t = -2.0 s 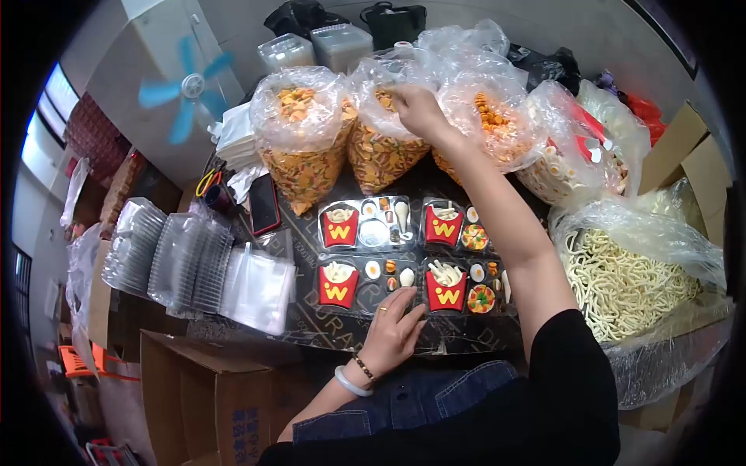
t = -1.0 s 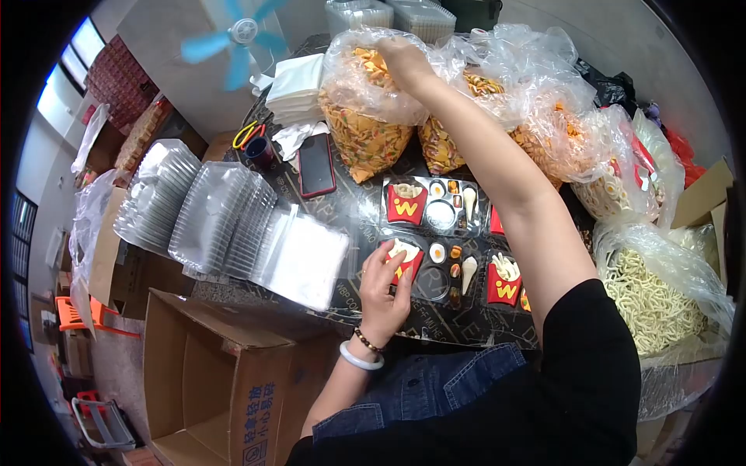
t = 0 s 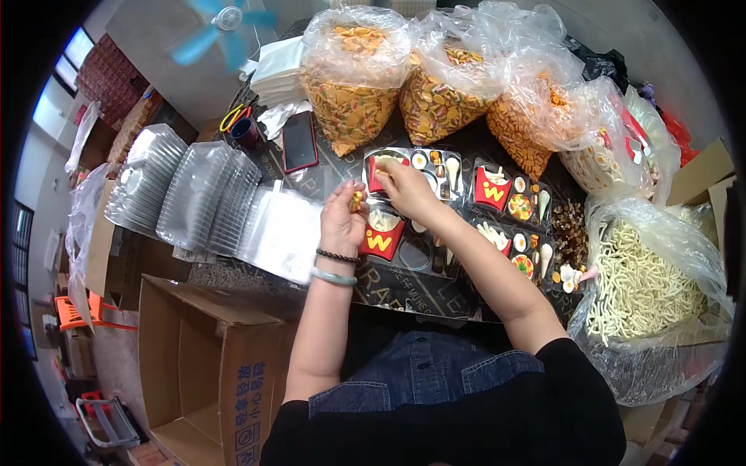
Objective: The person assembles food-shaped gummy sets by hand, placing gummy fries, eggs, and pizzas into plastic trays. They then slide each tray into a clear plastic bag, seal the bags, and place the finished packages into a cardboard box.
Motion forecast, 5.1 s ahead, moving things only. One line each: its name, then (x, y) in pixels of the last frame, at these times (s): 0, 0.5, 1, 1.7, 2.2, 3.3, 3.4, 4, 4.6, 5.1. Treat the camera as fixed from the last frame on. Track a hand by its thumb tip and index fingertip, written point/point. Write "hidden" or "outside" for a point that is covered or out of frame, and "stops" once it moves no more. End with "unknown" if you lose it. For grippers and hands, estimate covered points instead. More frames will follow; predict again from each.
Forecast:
handful of pizza-slice gummies: (357, 200) (373, 188) (381, 189) (419, 181) (420, 181) (409, 179) (400, 179) (402, 180) (413, 181) (418, 179)
left hand: (346, 183)/(350, 181) (366, 175)/(369, 174) (383, 180)/(385, 174) (414, 184)/(411, 179) (414, 178)/(404, 177) (405, 159)/(403, 167) (391, 153)/(398, 160) (410, 180)/(407, 170) (405, 182)/(397, 185) (407, 181)/(399, 181)
right hand: (378, 178)/(379, 167) (404, 180)/(400, 179) (423, 182)/(415, 174) (427, 187)/(429, 182) (423, 187)/(430, 183) (419, 174)/(422, 173) (417, 177)/(419, 174) (417, 182)/(414, 177) (431, 178)/(424, 172) (428, 181)/(434, 179)

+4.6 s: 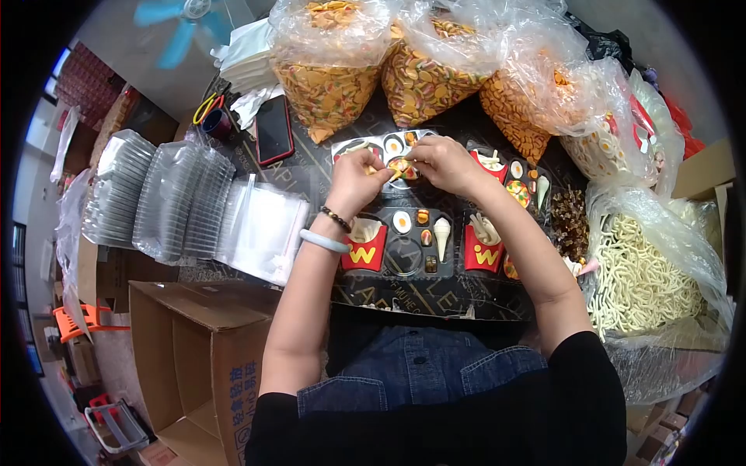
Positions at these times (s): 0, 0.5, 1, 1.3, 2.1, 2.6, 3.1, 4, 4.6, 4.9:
left hand: (388, 171)/(379, 173) (390, 168)/(383, 168) (389, 167)/(384, 166) (387, 165)/(379, 166) (395, 172)/(391, 156) (386, 177)/(385, 175) (385, 184)/(390, 173) (381, 175)/(382, 171) (391, 168)/(388, 164) (396, 171)/(390, 152)
right hand: (418, 165)/(410, 159) (414, 168)/(421, 166) (416, 170)/(422, 168) (402, 171)/(410, 167) (399, 172)/(394, 163) (411, 181)/(408, 175) (411, 173)/(418, 166) (409, 166)/(409, 159) stops

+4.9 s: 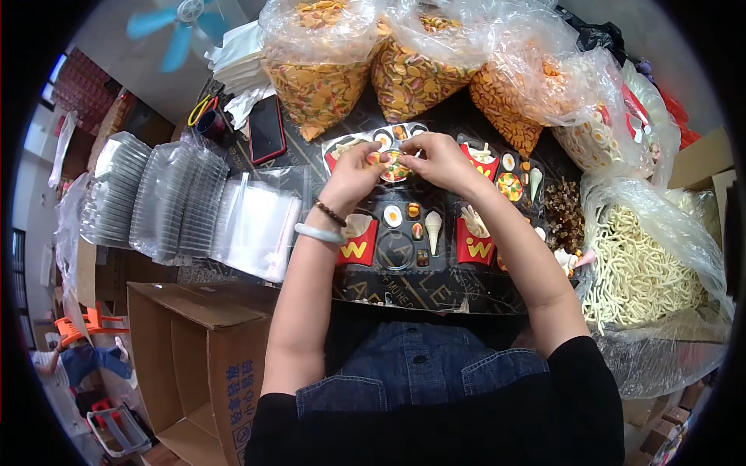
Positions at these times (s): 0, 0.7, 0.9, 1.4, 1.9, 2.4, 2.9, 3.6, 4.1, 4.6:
small bunch of pizza-slice gummies: hidden hidden hidden hidden hidden hidden (292, 3) (406, 218) (382, 243) (376, 256)
left hand: (385, 166)/(380, 147) (370, 240)/(367, 203) (381, 252)/(362, 202) (386, 258)/(392, 242) (378, 230)/(384, 207) (335, 30)/(332, 20) (295, 2)/outside (393, 218)/(405, 213) (379, 248)/(381, 242) (384, 261)/(384, 254)
right hand: (399, 162)/(402, 152) (400, 239)/(400, 233) (390, 244)/(391, 238) (412, 249)/(415, 247) (407, 243)/(413, 241) (430, 246)/(434, 244) (439, 246)/(443, 244) (423, 218)/(418, 205) (412, 253)/(402, 246) (397, 243)/(398, 239)

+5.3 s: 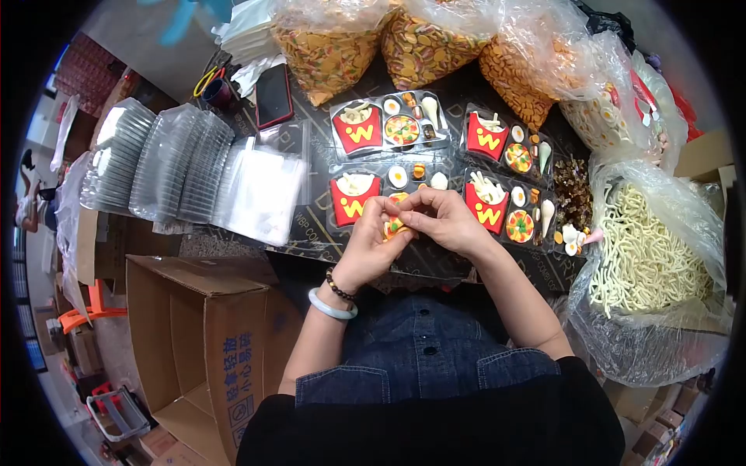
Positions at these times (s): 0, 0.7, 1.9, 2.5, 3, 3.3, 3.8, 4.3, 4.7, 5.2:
left hand: (410, 230)/(400, 206) (381, 224)/(388, 209) (385, 224)/(387, 205) (397, 232)/(393, 210) (387, 240)/(396, 229) (381, 240)/(393, 224) (372, 235)/(392, 213) (346, 77)/(343, 120) outside (198, 118)/(190, 109)
right hand: (402, 212)/(398, 212) (413, 231)/(415, 225) (413, 232)/(413, 219) (404, 231)/(406, 228) (413, 241)/(409, 232) (412, 241)/(410, 231) (414, 238)/(415, 221) (432, 235)/(432, 221) (457, 248)/(458, 236) (429, 222)/(438, 180)

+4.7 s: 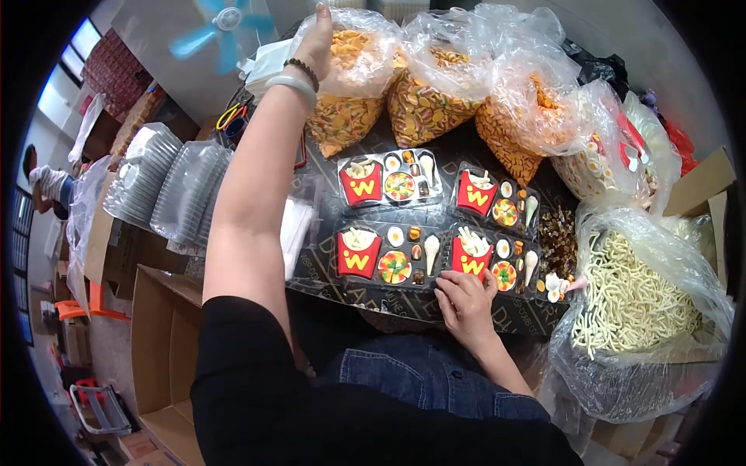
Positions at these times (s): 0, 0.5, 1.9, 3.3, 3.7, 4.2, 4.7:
clear plastic tray lid: (184, 191) (189, 192) (192, 189) (384, 249) (380, 244) stops
left hand: (310, 7)/(333, 21) (223, 160)/(218, 151) (193, 196)/(185, 189) (344, 232)/(341, 219) (328, 229)/(333, 222) (358, 228)/(359, 216) (445, 288)/(452, 269)
right hand: (440, 295)/(440, 284) (417, 270)/(426, 234) (449, 277)/(465, 240) (436, 282)/(438, 271) (414, 278)/(412, 274) (413, 334)/(414, 327) (470, 240)/(476, 225)

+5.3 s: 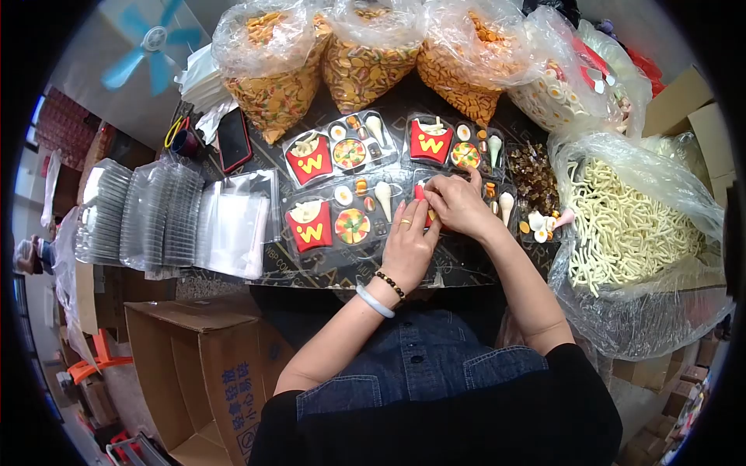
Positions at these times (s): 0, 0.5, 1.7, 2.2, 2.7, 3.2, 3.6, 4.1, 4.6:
small bunch of pizza-slice gummies: (352, 226) (352, 226) (352, 226) (351, 219) (349, 232) (348, 242) (355, 245) (345, 242) (353, 242)
clear plastic tray lid: (340, 214) (340, 214) (335, 216) (335, 213) (333, 224) (334, 232) (337, 235) (331, 231) (342, 233)
plastic tray of food-shaped gummies: (340, 216) (340, 216) (340, 216) (337, 213) (335, 224) (336, 233) (339, 236) (332, 231) (342, 231)
left hand: (430, 234)/(437, 217) (426, 236)/(435, 219) (325, 238)/(299, 218) (304, 236)/(285, 215) (292, 243)/(276, 227) (290, 256)/(278, 241) (298, 260)/(284, 244) (292, 242)/(274, 231) (300, 246)/(276, 233)
right hand: (429, 193)/(432, 195) (432, 194)/(433, 194) (374, 250)/(340, 190) (371, 243)/(344, 183) (376, 250)/(347, 189) (372, 269)/(343, 207) (383, 267)/(355, 207) (349, 269)/(336, 209) (382, 188)/(378, 171)

